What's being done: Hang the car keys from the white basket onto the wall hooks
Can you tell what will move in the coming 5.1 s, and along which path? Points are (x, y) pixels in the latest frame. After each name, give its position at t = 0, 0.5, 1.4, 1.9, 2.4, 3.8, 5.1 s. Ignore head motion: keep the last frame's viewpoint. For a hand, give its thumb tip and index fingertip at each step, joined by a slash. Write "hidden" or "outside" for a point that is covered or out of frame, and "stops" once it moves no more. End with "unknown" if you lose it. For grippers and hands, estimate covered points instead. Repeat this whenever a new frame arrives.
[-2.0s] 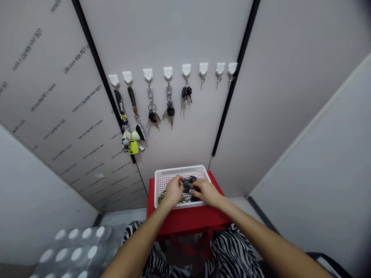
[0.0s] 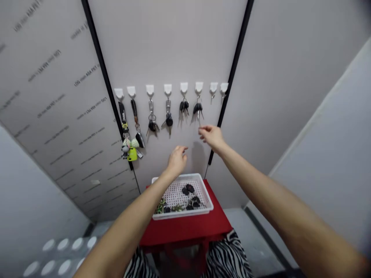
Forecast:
pair of black oval-headed keys: (188, 189) (186, 191) (194, 163) (216, 103) (209, 109) stops
bunch of black keys with rings: (195, 202) (195, 202) (195, 202) (195, 202) (195, 202) (197, 185) (221, 108)
left hand: (184, 157)/(188, 150) (176, 193)/(180, 190) (191, 165)/(192, 160) (213, 116)/(216, 103) (198, 146)/(201, 137) (194, 189)/(196, 184) (185, 160)/(187, 153)
right hand: (199, 134)/(197, 132) (189, 186)/(186, 186) (198, 154)/(196, 156) (220, 95)/(220, 96) (218, 104)/(217, 103) (198, 178)/(198, 179) (215, 134)/(211, 132)

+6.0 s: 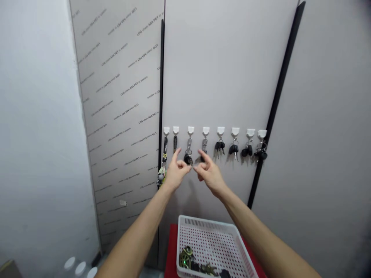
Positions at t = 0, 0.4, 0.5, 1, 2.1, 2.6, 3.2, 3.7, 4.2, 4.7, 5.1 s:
lanyard keychain with neon green charms: (163, 170) (165, 175) (167, 173) (172, 171) (197, 253) stops
car fob with braided leather strap: (176, 144) (175, 158) (174, 158) (180, 159) (212, 257) stops
keys with metal clip and large ring: (188, 155) (188, 155) (188, 155) (188, 155) (188, 155) (195, 145) (211, 213) (223, 243) (223, 243) (223, 243) hidden
black keys with metal clip: (204, 150) (204, 150) (204, 150) (204, 150) (204, 150) (207, 145) (218, 216) (232, 255) (232, 255) (232, 255) hidden
small bunch of black-headed keys: (220, 147) (220, 147) (220, 147) (220, 147) (220, 147) (220, 147) (220, 147) (220, 147) (222, 139) (222, 205) (226, 239)
black-headed keys on a ring: (234, 150) (234, 150) (234, 150) (234, 150) (234, 150) (234, 150) (234, 150) (234, 150) (238, 141) (231, 203) (233, 247)
left hand: (188, 165)/(178, 148) (167, 156)/(167, 155) (167, 153)/(169, 154) (176, 152)/(179, 155) (187, 178)/(186, 172) (194, 147)/(192, 145) (210, 213)/(212, 208) (220, 209)/(219, 206) (221, 142)/(222, 146) (223, 199)/(223, 207) (224, 234)/(224, 237)
right hand: (195, 167)/(198, 152) (174, 153)/(175, 150) (172, 151)/(172, 150) (180, 155)/(180, 154) (206, 178)/(205, 173) (207, 142)/(205, 142) (219, 213)/(217, 219) (234, 202)/(230, 201) (242, 145)/(238, 146) (239, 208)/(233, 209) (245, 231)/(239, 230)

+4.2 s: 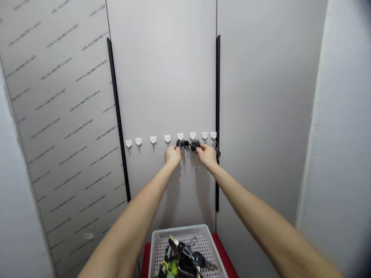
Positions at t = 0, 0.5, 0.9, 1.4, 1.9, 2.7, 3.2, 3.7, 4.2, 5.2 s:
small bunch of black-headed keys: (182, 144) (188, 209) (195, 243) hidden hidden hidden hidden hidden hidden hidden
black-headed keys on a ring: (195, 145) (194, 205) (200, 249) hidden hidden hidden hidden hidden hidden hidden
pair of black oval-headed keys: (205, 144) (205, 144) (205, 144) (207, 140) (209, 136) (205, 134) (205, 189) (197, 218) (187, 254) hidden
bunch of black keys with rings: (216, 150) (216, 150) (216, 150) (215, 151) (216, 139) (214, 174) (203, 207) (192, 245) (194, 250) hidden
left hand: (179, 148)/(181, 152) (186, 203)/(188, 211) (191, 239)/(192, 242) unknown
right hand: (197, 149)/(195, 149) (201, 209)/(197, 210) (209, 230)/(205, 230) (215, 155)/(216, 153) (220, 129)/(217, 131) (216, 163)/(216, 165) (207, 201)/(205, 202) (197, 240)/(194, 238) (196, 267)/(197, 267) (182, 189)/(181, 211)

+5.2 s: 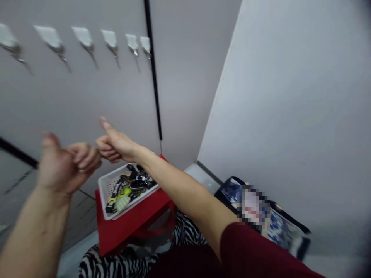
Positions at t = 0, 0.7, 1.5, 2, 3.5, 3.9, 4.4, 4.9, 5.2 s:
lanyard keychain with neon green charms: (121, 198) (121, 198) (122, 198) (113, 196) (0, 147) (21, 151) (8, 148) stops
left hand: (45, 130)/(78, 164) (39, 137)/(62, 169) (106, 194)/(106, 185) (96, 190)/(93, 183) outside outside (61, 176)/(61, 165) (116, 189)/(117, 184) (116, 190)/(118, 189)
right hand: (103, 119)/(110, 146) (89, 126)/(98, 154) (123, 187)/(123, 187) (96, 184)/(95, 182) outside outside (105, 173)/(104, 173) (125, 191)/(122, 191) (125, 190)/(123, 190)

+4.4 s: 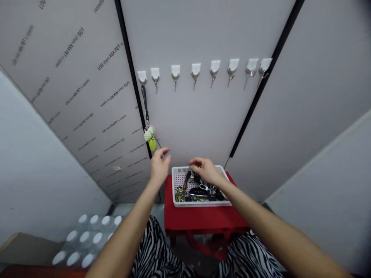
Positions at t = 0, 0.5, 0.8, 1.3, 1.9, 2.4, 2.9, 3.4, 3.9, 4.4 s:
car fob with braided leather strap: (195, 191) (195, 191) (195, 191) (194, 189) (196, 181) (185, 150) (161, 113) (161, 115) (159, 110) (160, 117)
left hand: (169, 156)/(169, 149) (188, 183)/(188, 179) (188, 184)/(187, 184) (189, 185)/(191, 183) (195, 182)/(197, 178) (188, 149)/(190, 145) (159, 106)/(163, 107) (158, 106)/(162, 110) (157, 117)/(156, 112) (188, 177)/(190, 172)
right hand: (191, 167)/(188, 166) (196, 189)/(192, 188) (196, 188)/(192, 187) (195, 186)/(192, 186) (196, 176)/(193, 174) (183, 135)/(186, 135) (154, 86)/(159, 88) (155, 89)/(158, 91) (158, 97)/(160, 99) (204, 172)/(201, 172)

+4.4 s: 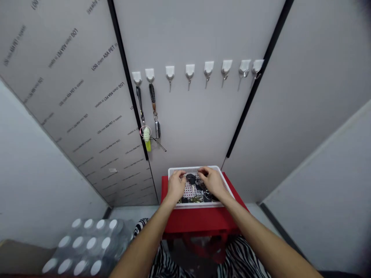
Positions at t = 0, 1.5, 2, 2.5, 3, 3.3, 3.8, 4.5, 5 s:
black-headed keys on a ring: hidden (205, 174) (188, 178) (187, 178) (188, 181) (191, 169) (174, 98) (171, 91) (170, 97)
left hand: (184, 178)/(186, 173) (189, 182)/(191, 179) (188, 178)/(189, 175) (187, 179)/(187, 175) (187, 183)/(190, 179) (185, 179)/(187, 169) (171, 105)/(171, 99) (169, 101)/(170, 91) (173, 134)/(173, 125)
right hand: (200, 173)/(197, 173) (208, 170)/(206, 172) (194, 174)/(191, 171) (193, 177)/(189, 175) (191, 178)/(191, 180) (195, 165)/(195, 168) (174, 85)/(175, 87) (173, 79)/(171, 83) (186, 118)/(184, 120)

